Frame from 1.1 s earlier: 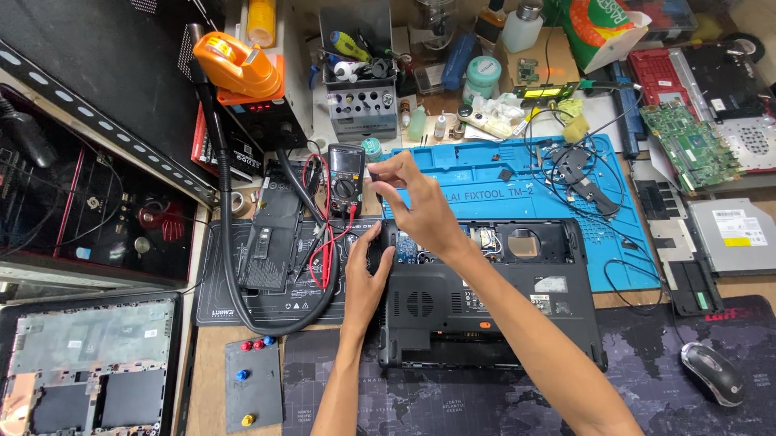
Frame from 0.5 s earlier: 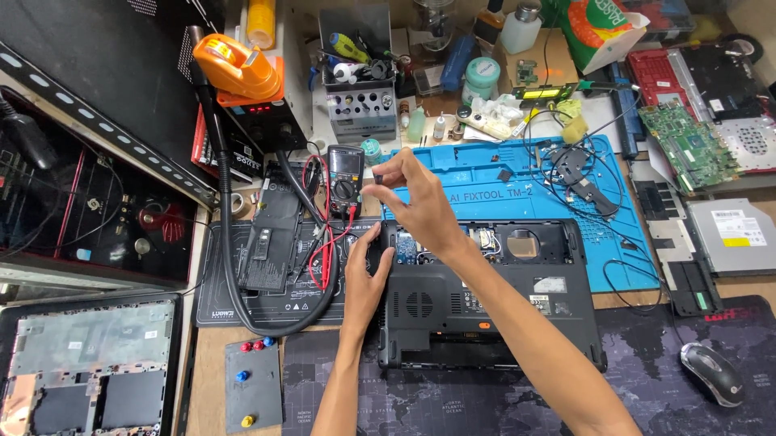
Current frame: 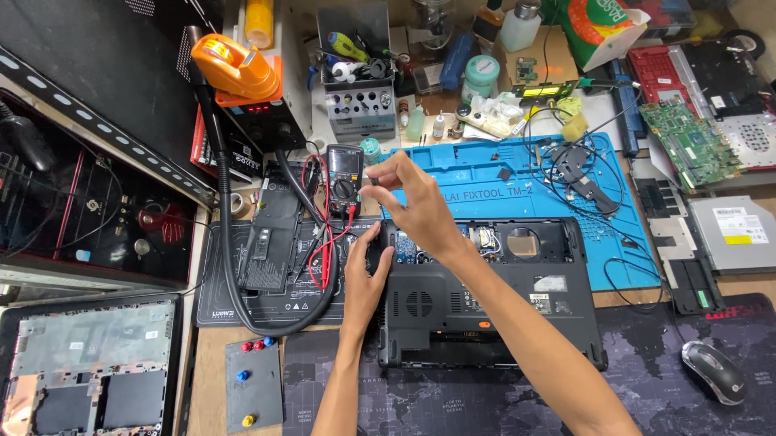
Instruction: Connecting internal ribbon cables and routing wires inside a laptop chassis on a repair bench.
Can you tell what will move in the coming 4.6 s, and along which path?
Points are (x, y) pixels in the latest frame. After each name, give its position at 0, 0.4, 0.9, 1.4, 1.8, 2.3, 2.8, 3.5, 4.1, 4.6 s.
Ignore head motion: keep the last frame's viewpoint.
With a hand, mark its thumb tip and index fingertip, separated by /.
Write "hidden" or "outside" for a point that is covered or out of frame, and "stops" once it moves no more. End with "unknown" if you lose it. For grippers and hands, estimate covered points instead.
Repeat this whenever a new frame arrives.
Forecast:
thin black screwdriver: (372, 189) (372, 187) (369, 188) (365, 190) (368, 190) (428, 179) (549, 222) (502, 214) (480, 205) (491, 213)
left hand: (389, 250)/(378, 222) (390, 250)/(377, 222) (390, 250)/(378, 222) (390, 250)/(378, 222) (390, 250)/(379, 222) (390, 252)/(380, 226) (407, 303)/(399, 273) (494, 390)/(508, 392) (468, 356)/(492, 374) (461, 367)/(464, 384)
right hand: (365, 190)/(369, 175) (370, 186)/(368, 171) (366, 188)/(363, 173) (361, 195)/(359, 183) (360, 195)/(366, 181) (421, 181)/(444, 144) (553, 232)/(546, 216) (499, 221)/(503, 217) (478, 211)/(493, 222) (482, 220)/(519, 226)

